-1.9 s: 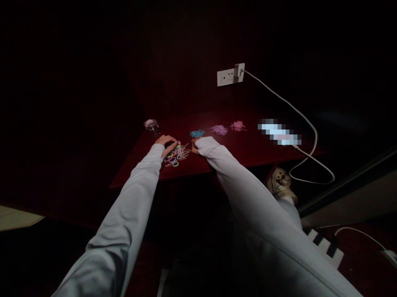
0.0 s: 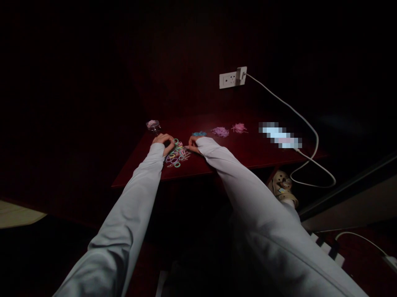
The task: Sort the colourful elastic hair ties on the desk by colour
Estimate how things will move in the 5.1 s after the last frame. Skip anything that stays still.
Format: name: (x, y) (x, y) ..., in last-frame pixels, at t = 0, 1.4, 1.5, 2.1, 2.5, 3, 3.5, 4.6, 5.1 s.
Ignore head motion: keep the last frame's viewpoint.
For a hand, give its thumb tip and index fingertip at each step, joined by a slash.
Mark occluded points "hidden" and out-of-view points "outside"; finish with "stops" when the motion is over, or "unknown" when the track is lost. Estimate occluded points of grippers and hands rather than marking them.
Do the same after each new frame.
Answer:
thin tan hair tie: (187, 147) (198, 149) (199, 149) hidden hidden hidden hidden hidden hidden
left hand: (173, 141)/(172, 145) (176, 148)/(179, 145) (179, 149)/(183, 143) (183, 150)/(187, 147) stops
right hand: (187, 147)/(189, 147) (201, 148)/(199, 147) (200, 147)/(198, 146) (195, 146)/(191, 144) (192, 147)/(189, 147) (198, 142)/(196, 142) (197, 147)/(194, 145) (195, 148)/(193, 149) (195, 149)/(193, 150)

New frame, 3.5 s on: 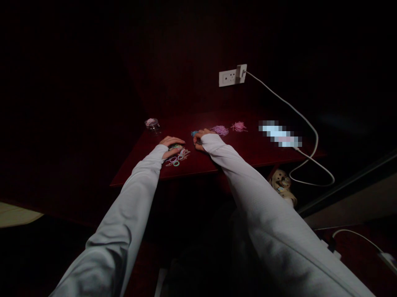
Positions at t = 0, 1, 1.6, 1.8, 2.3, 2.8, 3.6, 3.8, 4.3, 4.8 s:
thin tan hair tie: hidden hidden hidden hidden hidden hidden hidden (186, 150) (188, 148) (199, 143)
right hand: (196, 145)/(194, 143) (194, 146)/(192, 148) (195, 148)/(192, 148) (201, 143)/(198, 144) (201, 143)/(199, 144) (198, 143)/(197, 143) (191, 148)/(190, 145) (187, 150)/(187, 148) (190, 147)/(189, 147) (201, 141)/(199, 142)

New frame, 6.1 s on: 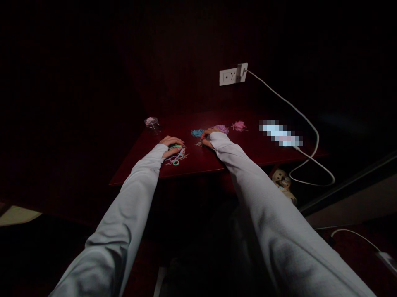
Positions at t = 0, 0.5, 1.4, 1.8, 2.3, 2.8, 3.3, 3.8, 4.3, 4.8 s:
right hand: (203, 141)/(200, 140) (191, 149)/(189, 147) (201, 144)/(199, 143) (202, 143)/(200, 142) (191, 147)/(186, 146) (190, 148)/(188, 148) (197, 142)/(195, 142) (201, 144)/(200, 144) (189, 146)/(187, 144) (187, 146)/(186, 145)

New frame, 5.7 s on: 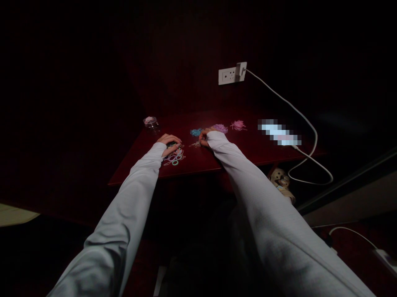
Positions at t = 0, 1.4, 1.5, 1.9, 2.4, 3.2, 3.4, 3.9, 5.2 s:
right hand: (202, 141)/(199, 141) (197, 140)/(198, 141) (198, 141)/(200, 141) (186, 146)/(183, 144) (184, 147)/(182, 146) (199, 141)/(197, 140) (199, 142)/(197, 141) (189, 142)/(188, 141) (198, 137)/(197, 137)

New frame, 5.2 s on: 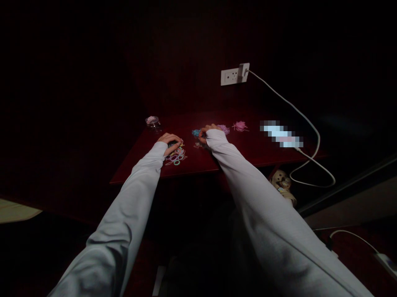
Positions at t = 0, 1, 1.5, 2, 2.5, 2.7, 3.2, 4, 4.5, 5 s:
pale pink hair tie: hidden hidden (185, 151) (191, 146) (193, 145) (193, 146) (193, 146) hidden hidden hidden
left hand: (180, 143)/(180, 145) (180, 142)/(181, 144) (180, 143)/(181, 144) (179, 143)/(181, 145) (179, 143)/(180, 145) (179, 143)/(181, 145) (180, 142)/(181, 144) (172, 135)/(175, 137) (175, 137)/(177, 139) (176, 138)/(178, 140)
right hand: (200, 138)/(199, 138) (187, 151)/(184, 150) (188, 151)/(186, 151) (197, 143)/(196, 143) (201, 143)/(199, 141) (195, 145)/(195, 142) (193, 147)/(192, 147) (177, 144)/(177, 145) (184, 150)/(181, 149) (184, 148)/(183, 147)

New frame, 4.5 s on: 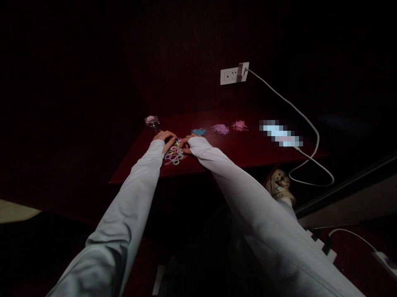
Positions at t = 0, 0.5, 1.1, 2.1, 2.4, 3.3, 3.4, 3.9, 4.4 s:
thin tan hair tie: hidden (181, 144) (184, 144) (185, 143) (185, 144) (193, 137) (194, 138) (199, 144) hidden
left hand: (174, 137)/(176, 139) (175, 138)/(177, 140) (181, 146)/(183, 143) (180, 143)/(181, 142) stops
right hand: (183, 150)/(180, 149) (183, 148)/(182, 147) (185, 144)/(186, 143) (188, 143)/(188, 143) (186, 145)/(185, 144) (193, 137)/(192, 137) unknown

